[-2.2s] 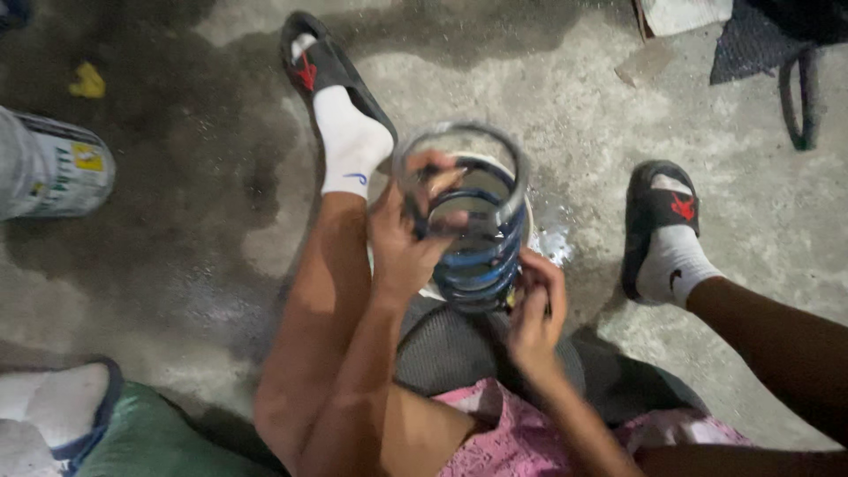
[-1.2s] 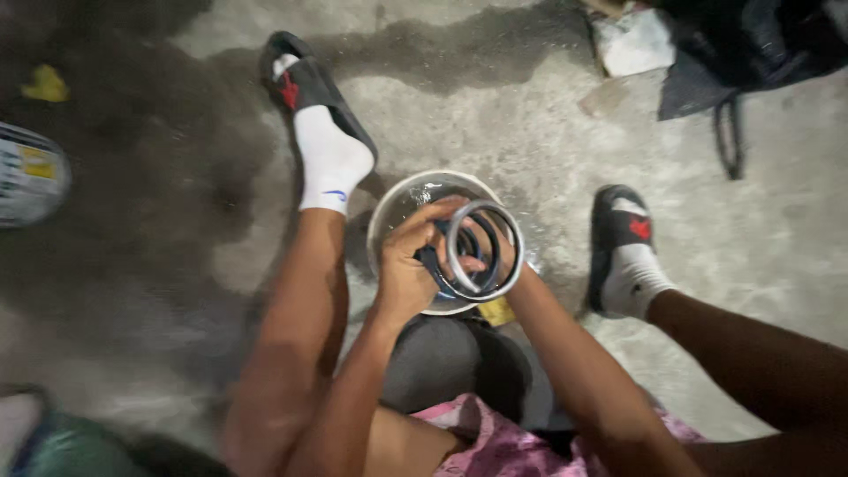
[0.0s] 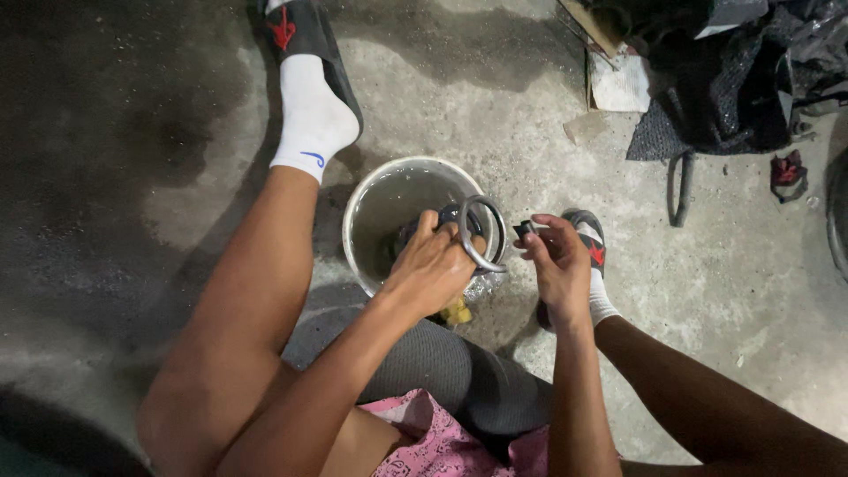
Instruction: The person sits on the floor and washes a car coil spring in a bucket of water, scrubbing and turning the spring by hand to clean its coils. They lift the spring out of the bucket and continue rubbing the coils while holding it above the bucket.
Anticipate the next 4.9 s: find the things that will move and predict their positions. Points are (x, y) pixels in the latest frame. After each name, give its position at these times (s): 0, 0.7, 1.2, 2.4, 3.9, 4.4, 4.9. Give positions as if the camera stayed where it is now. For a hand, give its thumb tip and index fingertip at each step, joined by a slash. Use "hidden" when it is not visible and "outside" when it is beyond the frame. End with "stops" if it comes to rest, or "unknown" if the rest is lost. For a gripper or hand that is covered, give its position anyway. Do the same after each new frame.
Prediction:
blue and black coil spring: (457, 238) (448, 238) (445, 230) (447, 230) (438, 223) (442, 223) (428, 225)
small dark sandpaper piece: (525, 231) (494, 267) (464, 264) (483, 247) hidden hidden (464, 255)
left hand: (459, 263)/(463, 258) (469, 284)/(472, 273) (451, 274)/(453, 261) (433, 262)/(445, 238) (442, 266)/(435, 253) (448, 262)/(446, 251) (429, 275)/(432, 253)
right hand: (531, 239)/(536, 221) (494, 280)/(497, 262) (470, 268)/(474, 253) (474, 255)/(495, 238) (474, 262)/(474, 248) (473, 252)/(477, 244) (477, 257)/(475, 252)

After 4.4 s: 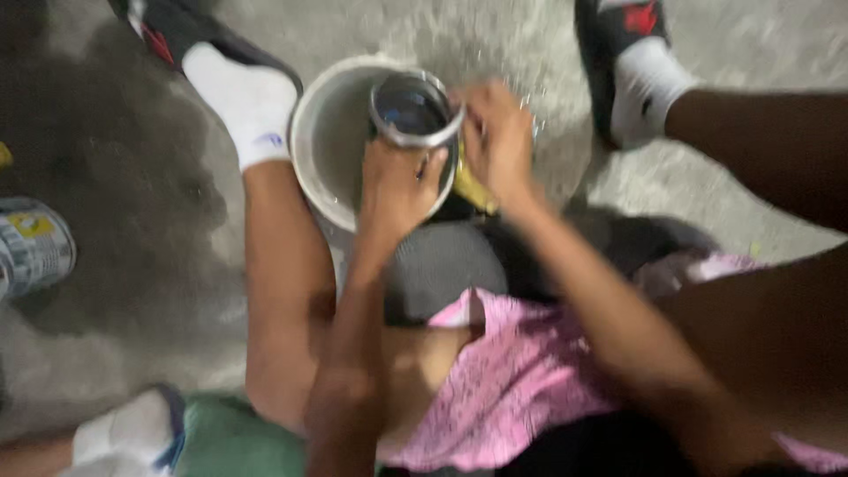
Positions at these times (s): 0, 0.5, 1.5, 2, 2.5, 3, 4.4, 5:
blue and black coil spring: (413, 122) (394, 137) (358, 186) (345, 149) (349, 123) (360, 127) (347, 118) (350, 118)
small dark sandpaper piece: hidden (454, 141) (416, 129) (398, 124) (383, 107) hidden hidden (371, 121)
left hand: (443, 157)/(437, 147) (423, 185)/(419, 160) (351, 260)/(358, 217) (328, 178)/(325, 178) (358, 135)/(360, 146) (367, 128)/(348, 140) (360, 123)/(353, 129) (362, 123)/(356, 129)
right hand: (468, 129)/(465, 118) (468, 135)/(464, 129) (404, 131)/(394, 120) (416, 127)/(410, 119) (399, 125)/(383, 104) (394, 111)/(377, 90) (374, 161)/(367, 110) (389, 198)/(379, 134)

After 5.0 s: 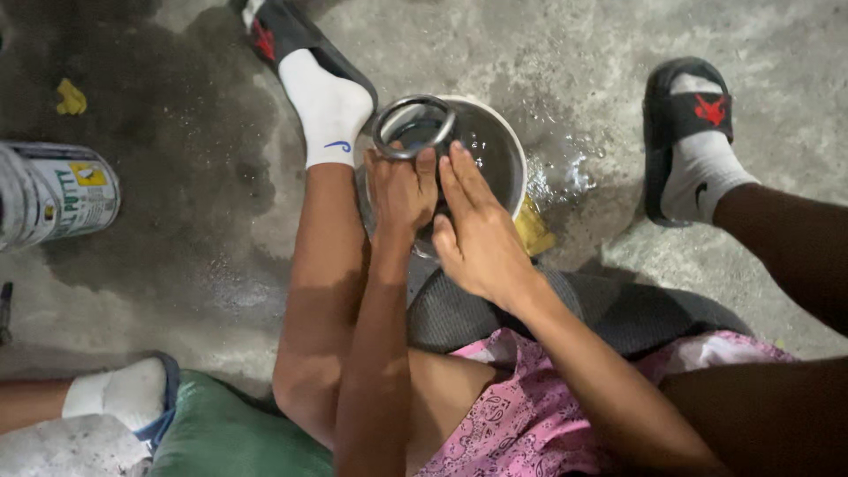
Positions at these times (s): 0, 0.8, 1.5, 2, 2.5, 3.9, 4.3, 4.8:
blue and black coil spring: (417, 140) (413, 142) (433, 139) (441, 140) (438, 138) (459, 171) (438, 141) (457, 142)
small dark sandpaper piece: (447, 150) (452, 129) (468, 135) hidden hidden hidden hidden (510, 147)
left hand: (430, 148)/(418, 151) (427, 150)/(419, 156) (474, 155)/(457, 143) (468, 149)/(463, 153) (469, 146)/(465, 157) (455, 157)/(451, 158) (461, 152)/(457, 158) (474, 175)/(467, 180)
right hand: (447, 224)/(450, 163) (459, 171)/(458, 125) (509, 151)/(482, 133) (532, 239)/(544, 229) (495, 410)/(489, 407) (687, 432)/(656, 425) (568, 218)/(570, 211) (517, 158)/(510, 138)

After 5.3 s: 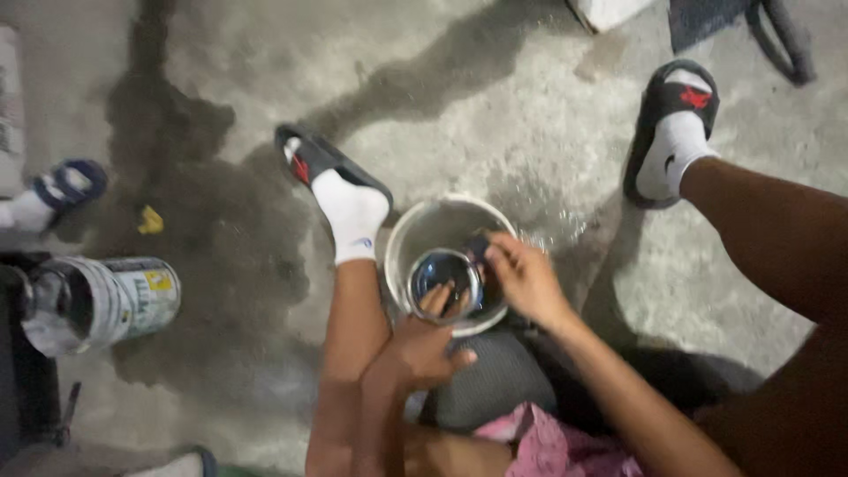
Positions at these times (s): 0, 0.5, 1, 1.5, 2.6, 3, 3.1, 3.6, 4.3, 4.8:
blue and black coil spring: (444, 282) (435, 282) (434, 273) (476, 295) (506, 286) stops
small dark sandpaper piece: (478, 246) (472, 259) (459, 241) (477, 233) (488, 259) (478, 270) (498, 264) (473, 275) (504, 261) (500, 260)
left hand: (471, 358)/(466, 293) (432, 374)/(434, 313) (422, 363)/(426, 314) (455, 303)/(441, 284) (480, 295)/(473, 299) (481, 302)/(472, 304) (484, 298)/(477, 301) (477, 305)/(468, 306) stops
right hand: (489, 252)/(481, 246) (467, 268)/(464, 268) (451, 247)/(452, 244) (481, 237)/(475, 229) (508, 271)/(474, 259) (513, 273)/(483, 276) (534, 263)/(503, 270) (508, 273)/(481, 275) (527, 264)/(498, 266) (527, 264)/(496, 265)

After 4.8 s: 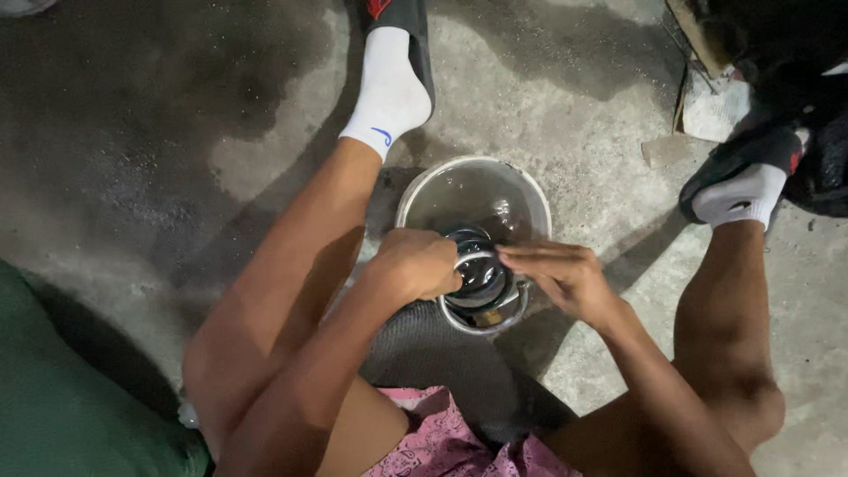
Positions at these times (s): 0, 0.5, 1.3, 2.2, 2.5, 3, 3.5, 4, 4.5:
blue and black coil spring: (477, 278) (483, 280) (481, 282) (479, 279) (470, 279) (460, 274) (450, 276) (441, 273) (442, 274)
small dark sandpaper piece: (502, 256) (496, 252) (487, 250) (504, 257) (453, 246) (457, 245) (483, 257) (481, 254) (471, 252)
left hand: (448, 279)/(432, 274) (450, 277)/(436, 275) (451, 279)/(440, 272) (451, 277)/(436, 274) (439, 275)/(421, 271) (430, 273)/(415, 265) (423, 275)/(401, 270) (415, 271)/(392, 266) (416, 272)/(393, 265)
right hand: (520, 275)/(499, 259) (515, 271)/(493, 258) (516, 268)/(489, 255) (532, 274)/(503, 259) (497, 261)/(466, 247) (500, 266)/(467, 252) (492, 281)/(480, 262) (493, 281)/(478, 257) (487, 282)/(467, 255)

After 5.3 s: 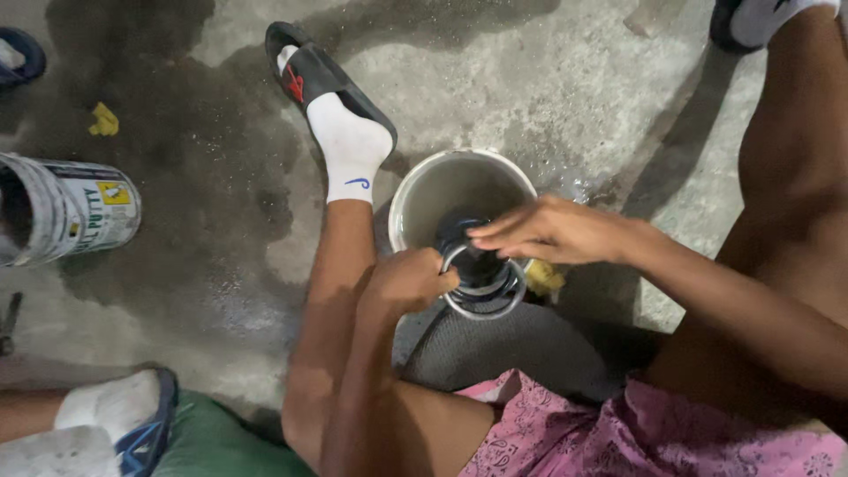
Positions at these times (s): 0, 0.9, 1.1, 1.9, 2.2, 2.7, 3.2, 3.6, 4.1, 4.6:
small dark sandpaper piece: (473, 240) (436, 255) (498, 244) (500, 250) (447, 253) (474, 232) (460, 252) (491, 246) (478, 249) (498, 243)
left hand: (452, 279)/(436, 283) (443, 281)/(424, 286) (446, 275)/(431, 282) (441, 279)/(423, 282) (440, 276)/(423, 277) (457, 271)/(439, 276) (457, 264)/(440, 267) (458, 265)/(442, 271) (452, 267)/(433, 272) (467, 267)/(450, 273)
right hand: (504, 259)/(473, 248) (468, 264)/(443, 255) (511, 257)/(491, 253) (491, 250)/(493, 245) (444, 250)/(450, 241) (477, 233)/(483, 238) (469, 248)/(466, 242) (491, 245)/(489, 241) (480, 250)/(479, 242) (506, 247)/(497, 240)

